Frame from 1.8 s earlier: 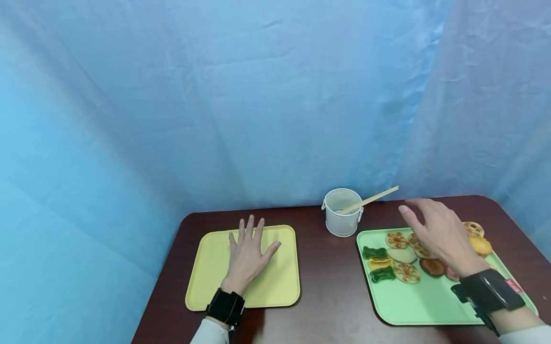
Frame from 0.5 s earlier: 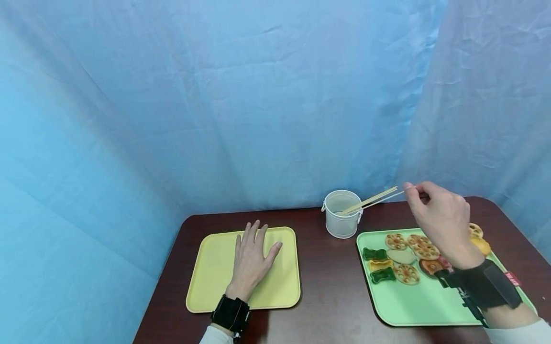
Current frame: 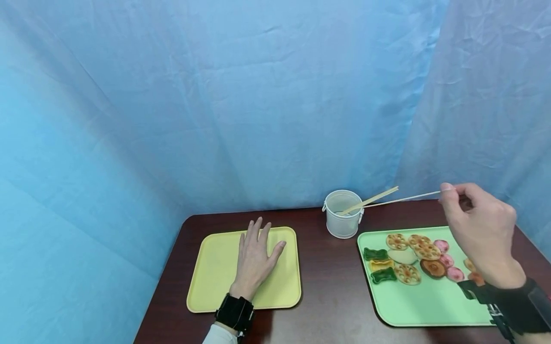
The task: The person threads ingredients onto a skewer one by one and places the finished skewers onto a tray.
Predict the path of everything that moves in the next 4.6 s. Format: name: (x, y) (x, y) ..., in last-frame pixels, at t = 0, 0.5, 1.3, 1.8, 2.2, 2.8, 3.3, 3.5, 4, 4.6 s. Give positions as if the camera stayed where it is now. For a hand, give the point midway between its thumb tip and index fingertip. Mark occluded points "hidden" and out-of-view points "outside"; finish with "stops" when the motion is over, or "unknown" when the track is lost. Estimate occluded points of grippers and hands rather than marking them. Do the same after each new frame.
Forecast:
wooden skewer: (393, 202) (369, 205) (309, 219) (305, 219) (306, 214) (319, 232) (315, 233) (315, 233) (318, 242) (329, 252)
green pepper piece: (384, 275) (384, 275) (384, 275) (384, 275) (384, 275) (381, 275) (381, 275) (382, 273) (378, 249) (379, 228)
left hand: (278, 232) (291, 223) (327, 222) (326, 228) (313, 231) (310, 244) (304, 247) (303, 247) (308, 253) (316, 263)
right hand: (447, 192) (425, 206) (360, 230) (352, 238) (378, 240) (382, 271) (382, 275) (382, 273) (380, 251) (381, 229)

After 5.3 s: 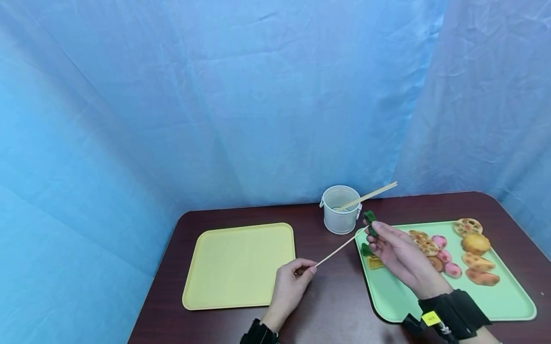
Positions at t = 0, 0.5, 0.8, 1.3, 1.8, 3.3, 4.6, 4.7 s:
wooden skewer: (331, 254) (332, 254) (333, 255) (337, 255) (337, 256) (347, 245) (334, 245) (334, 245)
green pepper piece: (372, 224) (370, 222) (366, 224) (367, 224) (363, 228) (339, 255) (328, 257) (329, 257)
left hand: (317, 266) (318, 267) (320, 267) (322, 269) (326, 269) (338, 265) (327, 264) (327, 264)
right hand: (375, 224) (372, 225) (368, 226) (369, 228) (368, 227) (342, 248) (373, 248) (373, 252)

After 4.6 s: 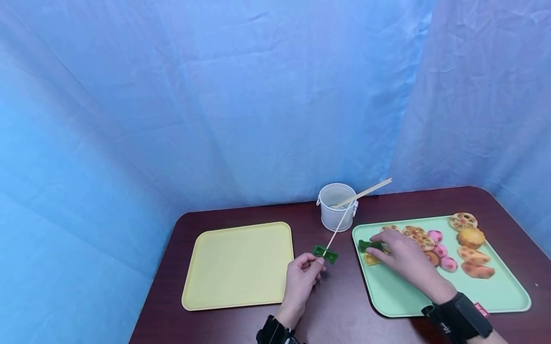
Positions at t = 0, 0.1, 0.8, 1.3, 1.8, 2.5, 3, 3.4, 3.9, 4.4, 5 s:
wooden skewer: (331, 243) (331, 243) (331, 242) (331, 242) (331, 242) (331, 246) (335, 251) (339, 257) stops
green pepper piece: (325, 254) (326, 254) (326, 255) (326, 255) (325, 256) (326, 260) (329, 264) (333, 268) stops
yellow pepper piece: (373, 259) (373, 259) (373, 259) (375, 261) (371, 256) (369, 230) (373, 222) (375, 214) (371, 212) stops
left hand: (324, 261) (324, 261) (325, 261) (325, 262) (324, 263) (325, 266) (327, 270) (330, 275) stops
right hand: (369, 245) (370, 248) (375, 258) (377, 261) (375, 258) (372, 231) (376, 223) (379, 216) (375, 213) stops

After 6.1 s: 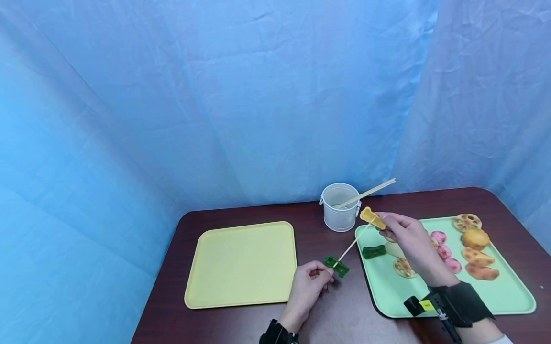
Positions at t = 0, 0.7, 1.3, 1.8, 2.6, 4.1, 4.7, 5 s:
yellow pepper piece: (373, 219) (364, 226) (352, 238) (347, 245) (342, 249) stops
right hand: (380, 214) (370, 222) (359, 232) (351, 239) (360, 233) (372, 250) (371, 252) (372, 244)

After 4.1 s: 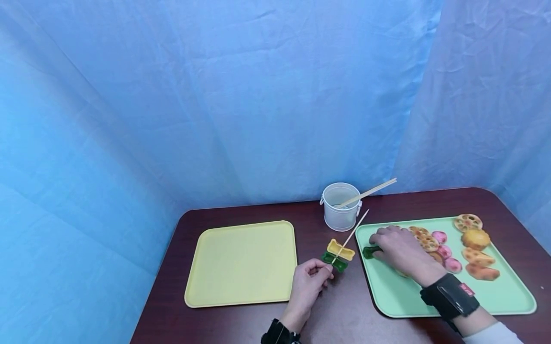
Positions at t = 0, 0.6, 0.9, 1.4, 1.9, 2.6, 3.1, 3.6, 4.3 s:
green pepper piece: (372, 251) (372, 249) (370, 241) (376, 228) (381, 217) (381, 212) (376, 216) (373, 220) (364, 232)
right hand: (373, 250) (372, 252) (372, 244) (378, 229) (384, 218) (383, 214) (379, 214) (378, 214) (368, 228)

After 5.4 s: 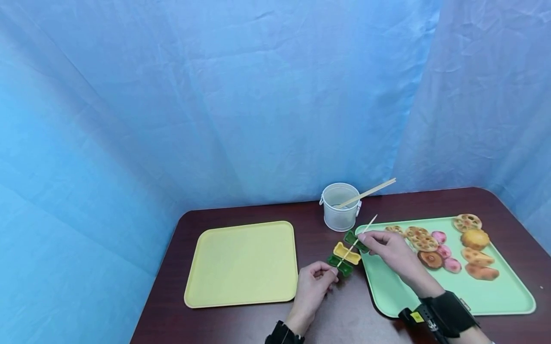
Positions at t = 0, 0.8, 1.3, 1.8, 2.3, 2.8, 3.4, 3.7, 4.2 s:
wooden skewer: (347, 254) (302, 241) (253, 240) (221, 250) (209, 263) (206, 267) (205, 267) (213, 229) (213, 229)
green pepper piece: (341, 266) (297, 252) (251, 250) (220, 258) (209, 267) stops
yellow pepper piece: (347, 253) (304, 240) (254, 237) (222, 246) (211, 255) stops
green pepper piece: (356, 242) (312, 228) (257, 223) (226, 233) (214, 244) (210, 246) stops
left hand: (338, 271) (295, 257) (252, 255) (222, 264) (210, 272) (206, 274) (205, 258) (225, 240) (258, 231)
right hand: (359, 236) (368, 233) (371, 234) (372, 236) (372, 236) (373, 236) (377, 233) (388, 216) (388, 191)

